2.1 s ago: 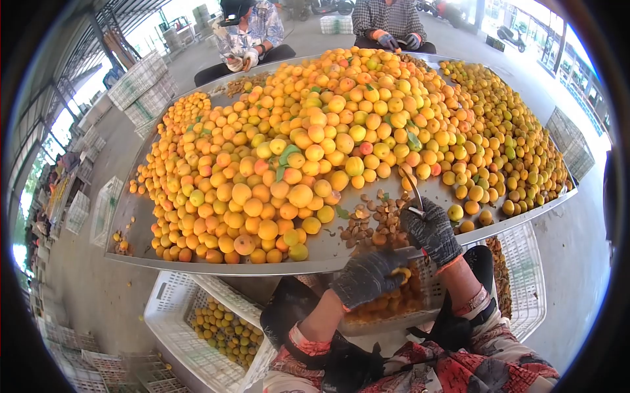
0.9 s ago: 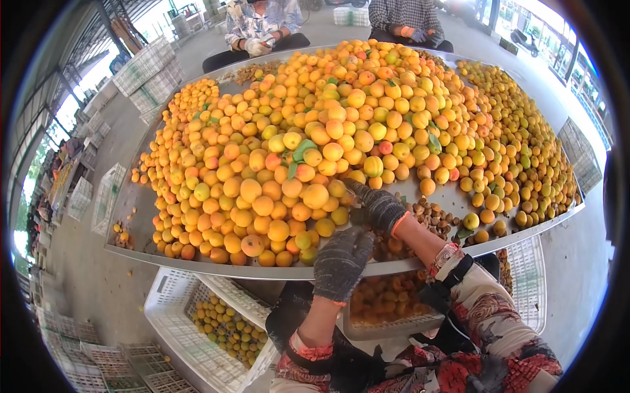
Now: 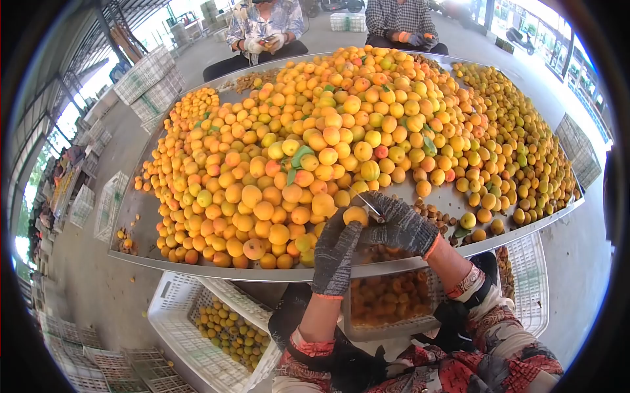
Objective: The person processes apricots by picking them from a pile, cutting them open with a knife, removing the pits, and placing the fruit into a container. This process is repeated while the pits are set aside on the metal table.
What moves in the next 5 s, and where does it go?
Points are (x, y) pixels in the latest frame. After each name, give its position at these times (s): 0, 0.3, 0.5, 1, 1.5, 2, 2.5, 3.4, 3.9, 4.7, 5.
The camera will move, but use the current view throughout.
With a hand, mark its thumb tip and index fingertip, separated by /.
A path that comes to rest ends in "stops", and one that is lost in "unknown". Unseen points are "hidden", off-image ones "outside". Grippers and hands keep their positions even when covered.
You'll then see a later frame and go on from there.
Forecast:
red-handled curved knife: (374, 212) (401, 210) (411, 211) (406, 239) (388, 242) (388, 243) (388, 233) (388, 223) (380, 219) (379, 218) (377, 226)
orange apricot: (355, 217) (342, 217) (343, 219) (350, 221) (358, 226) (366, 231) (372, 231) (375, 220) (371, 217) stops
left hand: (355, 225)/(345, 211) (333, 229)/(340, 207) (338, 229)/(337, 205) (353, 236)/(338, 207) (354, 234)/(351, 213) (367, 241)/(362, 220) (377, 239)/(373, 223) (378, 232)/(373, 216) (365, 243)/(365, 226) (369, 225)/(367, 216) (369, 224)/(367, 218)
right hand: (363, 237)/(357, 199) (395, 228)/(393, 195) (414, 233)/(410, 208) (408, 262)/(410, 235) (392, 265)/(392, 244) (394, 267)/(392, 246) (399, 259)/(392, 239) (398, 256)/(390, 236) (392, 250)/(390, 228) (389, 250)/(384, 230) (383, 254)/(381, 232)

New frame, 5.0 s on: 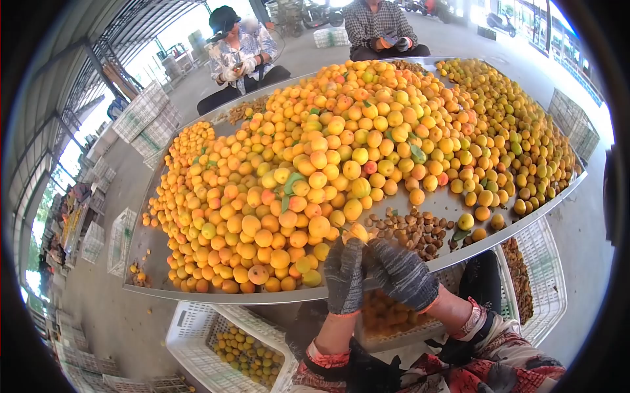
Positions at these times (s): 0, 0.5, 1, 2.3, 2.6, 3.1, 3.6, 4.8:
red-handled curved knife: (364, 243) (366, 245) (393, 233) (417, 234) (409, 277) (413, 261) (438, 188) (424, 191)
orange apricot: (355, 235) (362, 237) (377, 243) (393, 244) (393, 233) (355, 243) (371, 250) (376, 252)
left hand: (356, 242)/(355, 236) (355, 241)/(358, 240) (368, 248)/(368, 242) (373, 243)/(376, 231) (394, 254)/(376, 224) (335, 237)/(352, 228) (367, 239)/(372, 234) (379, 254)/(368, 237)
right hand: (374, 269)/(368, 248) (371, 273)/(363, 256) (386, 256)/(386, 231) (409, 242)/(405, 231) (411, 233)/(403, 237) (420, 227)/(403, 229) (430, 182)/(421, 170) (418, 186)/(415, 178)

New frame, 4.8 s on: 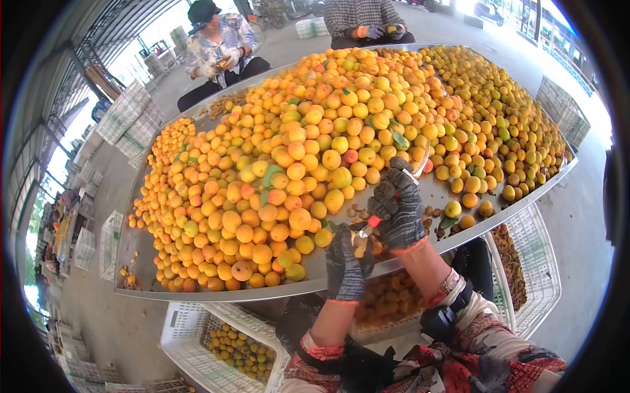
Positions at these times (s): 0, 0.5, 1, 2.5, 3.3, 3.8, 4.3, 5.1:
red-handled curved knife: (406, 180) (396, 179) (415, 180) (355, 238) (383, 240) (413, 198) (400, 227) (400, 227)
left hand: (362, 245)/(350, 229) (352, 237)/(350, 228) (350, 234)/(350, 225) (334, 226)/(352, 221) (344, 232)/(352, 226) (411, 287)/(410, 269) (409, 275)/(410, 259) (417, 270)/(417, 254)
right hand: (398, 174)/(395, 166) (387, 179)/(381, 173) (407, 172)/(406, 162) (360, 251)/(352, 231) (376, 254)/(376, 236) (410, 218)/(412, 208) (406, 158)/(407, 144) (447, 148)/(447, 141)

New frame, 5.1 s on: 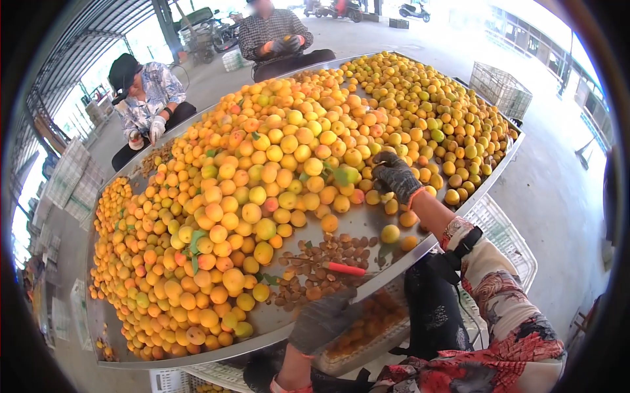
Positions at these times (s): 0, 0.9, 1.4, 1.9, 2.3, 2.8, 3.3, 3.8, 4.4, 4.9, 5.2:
handful of greenish-yellow apricots: hidden hidden hidden hidden hidden hidden (375, 137) (349, 145) (309, 158) outside hidden
right hand: (371, 173)/(371, 165) (427, 168)/(429, 151) (422, 165)/(421, 149) (339, 184)/(343, 165) (370, 151)/(373, 140) (375, 156)/(374, 138) (372, 123)/(365, 121) (321, 139)/(308, 120) (310, 159)/(301, 138) (163, 379)/(147, 362) (193, 331)/(176, 312)

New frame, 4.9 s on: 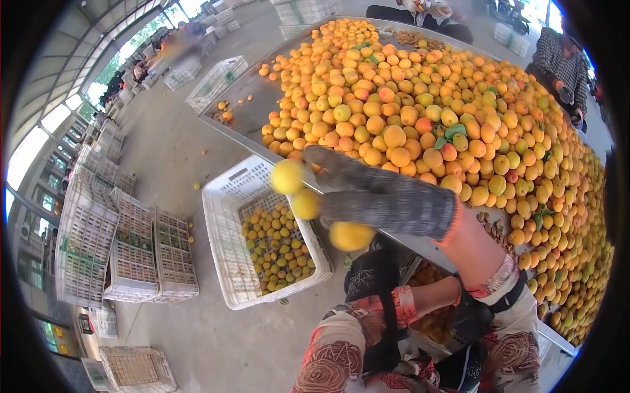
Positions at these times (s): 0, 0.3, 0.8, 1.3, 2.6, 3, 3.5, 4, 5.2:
red-handled curved knife: (505, 264) (505, 264) (505, 264) (505, 264) (502, 258) (526, 249) (522, 269) (514, 260) (503, 247)
large yellow-orange apricot: (394, 137) (394, 137) (394, 137) (394, 137) (394, 137) (463, 158) (539, 194) (533, 203) (543, 222)
left hand: (494, 302)/(498, 291) (490, 308)/(498, 295) (503, 302)/(508, 293) (501, 267)/(504, 257) (435, 175)/(432, 169) (466, 199)/(457, 169) (500, 203)/(491, 167) (482, 188)/(499, 190) (506, 223)/(503, 205)
right hand: (362, 194)/(347, 160) (462, 195)/(450, 163) (542, 268)/(544, 255) (521, 260)/(520, 254) (504, 274)/(508, 263) (528, 273)/(528, 258) (522, 278)/(523, 264) (515, 277)/(519, 262) (499, 268)/(515, 246)

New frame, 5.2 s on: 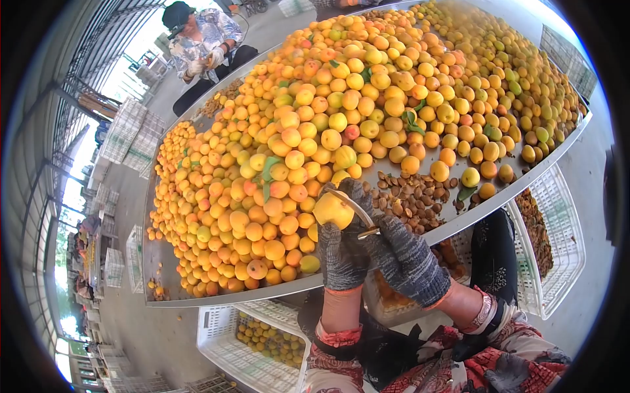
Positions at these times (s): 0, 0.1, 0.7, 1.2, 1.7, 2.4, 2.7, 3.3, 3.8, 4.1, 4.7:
red-handled curved knife: (368, 226) (367, 230) (371, 221) (360, 219) (355, 218) (348, 212) (354, 214) (352, 221) stops
left hand: (330, 224)/(338, 191) (331, 225)/(338, 191) (348, 227)/(341, 206) (341, 219)/(337, 206) (330, 219)/(341, 213) (326, 214)/(333, 204) (327, 215)/(342, 213) (332, 213)/(340, 206) (322, 211)/(334, 202) (339, 221)/(331, 210) (325, 208)/(336, 205)
right hand: (378, 250)/(374, 218) (376, 253)/(371, 219) (388, 248)/(377, 219) (378, 244)/(365, 217) (378, 246)/(363, 220) (367, 244)/(354, 224) (372, 244)/(361, 220) (369, 252)/(359, 229) (375, 254)/(366, 221) (370, 258)/(358, 230) (377, 249)/(362, 235)

